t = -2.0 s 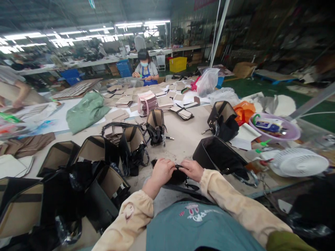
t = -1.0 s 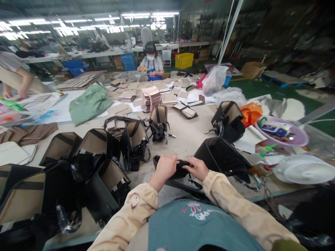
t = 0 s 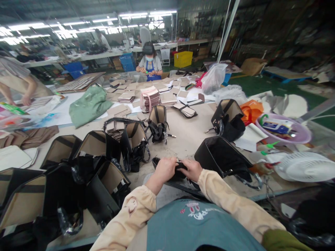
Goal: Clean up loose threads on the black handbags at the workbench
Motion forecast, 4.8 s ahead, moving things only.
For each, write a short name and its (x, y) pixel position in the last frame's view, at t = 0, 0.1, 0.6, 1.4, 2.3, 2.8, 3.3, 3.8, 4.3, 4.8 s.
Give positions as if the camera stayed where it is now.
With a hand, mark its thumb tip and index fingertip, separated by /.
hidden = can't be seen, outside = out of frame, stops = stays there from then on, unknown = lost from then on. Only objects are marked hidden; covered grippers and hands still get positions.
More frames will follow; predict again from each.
left hand: (177, 164)/(174, 165) (176, 163)/(174, 165) (177, 164)/(174, 165) (178, 167)/(178, 165) (181, 166)/(180, 167) (181, 165)/(178, 167) (181, 166)/(178, 167) (168, 166)/(169, 163) (171, 164)/(169, 165) (170, 161)/(168, 163)
right hand: (179, 169)/(180, 166) (179, 168)/(181, 167) (181, 166)/(184, 170) (180, 167)/(183, 171) (185, 168)/(185, 171) (185, 171)/(184, 169) (182, 168)/(182, 166) (179, 166)/(182, 168) (180, 164)/(183, 166) (180, 162)/(182, 165)

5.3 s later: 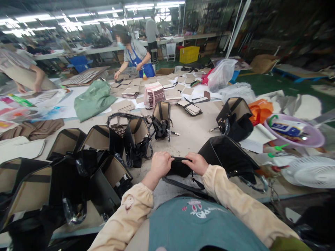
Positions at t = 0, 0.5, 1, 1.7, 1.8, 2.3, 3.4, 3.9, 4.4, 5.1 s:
left hand: (173, 158)/(170, 161) (173, 158)/(170, 160) (173, 158)/(169, 161) (172, 158)/(169, 161) (172, 159)/(169, 161) (173, 158)/(169, 161) (170, 161)/(168, 162) (167, 156)/(165, 159) stops
right hand: (183, 161)/(185, 164) (183, 161)/(185, 163) (177, 159)/(177, 161) (176, 159)/(176, 161) (175, 158)/(177, 162) (180, 159)/(180, 161) (173, 158)/(174, 161) stops

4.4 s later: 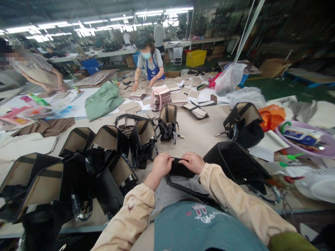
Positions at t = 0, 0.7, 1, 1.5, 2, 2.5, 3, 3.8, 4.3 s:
left hand: (173, 159)/(171, 162) (172, 158)/(171, 161) (171, 158)/(170, 161) (170, 165)/(171, 162) (169, 164)/(165, 162) (164, 165)/(165, 167) (168, 161)/(166, 162) (165, 158)/(166, 162) (165, 158)/(165, 162)

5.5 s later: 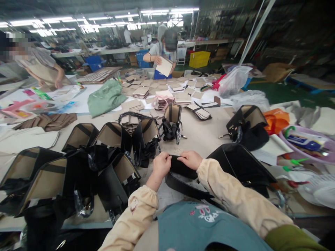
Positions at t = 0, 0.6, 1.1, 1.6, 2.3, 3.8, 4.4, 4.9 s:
black handbag with straps: (184, 175) (185, 176) (185, 180) (183, 180) (188, 176) (183, 166) (182, 167) (182, 170)
left hand: (170, 157)/(169, 160) (170, 156)/(169, 159) (170, 157)/(170, 160) (170, 158)/(169, 162) (178, 162)/(171, 144) (180, 147)/(180, 147) stops
right hand: (178, 158)/(180, 161) (184, 162)/(184, 163) (183, 164)/(186, 167) (175, 160)/(178, 162) (185, 153)/(186, 155) stops

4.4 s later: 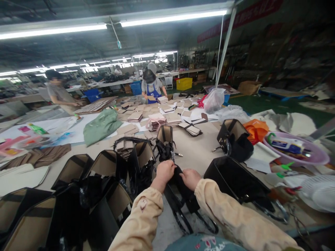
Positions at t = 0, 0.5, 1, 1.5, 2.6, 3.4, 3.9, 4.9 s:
black handbag with straps: (180, 189) (180, 192) (180, 192) (179, 191) (182, 190) (178, 211) (179, 207) (179, 205)
left hand: (175, 166)/(173, 167) (175, 166)/(173, 167) (175, 167)/(173, 167) (171, 171)/(170, 165) (176, 189)/(164, 171) (167, 199)/(166, 187) (168, 187)/(168, 186) (170, 186)/(172, 186)
right hand: (181, 173)/(183, 176) (180, 173)/(183, 177) (177, 171)/(182, 174) (177, 167)/(180, 170) (181, 166)/(182, 168) (181, 182)/(182, 182) stops

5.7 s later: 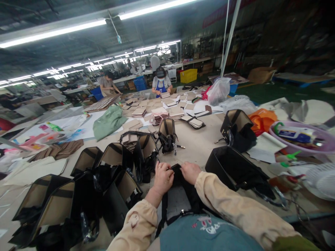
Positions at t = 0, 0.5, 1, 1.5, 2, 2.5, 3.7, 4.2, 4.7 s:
left hand: (172, 173)/(174, 174) (171, 171)/(172, 172) (171, 171)/(171, 172) (171, 170)/(171, 171) (171, 169)/(172, 170) (171, 168)/(172, 170) (171, 169)/(172, 170) (171, 169)/(171, 169) (172, 169)/(172, 167)
right hand: (181, 169)/(182, 169) (178, 170)/(181, 168) (176, 168)/(177, 167) (176, 167)/(177, 167) (176, 166)/(178, 167) (177, 165)/(179, 168) (175, 166)/(175, 164) stops

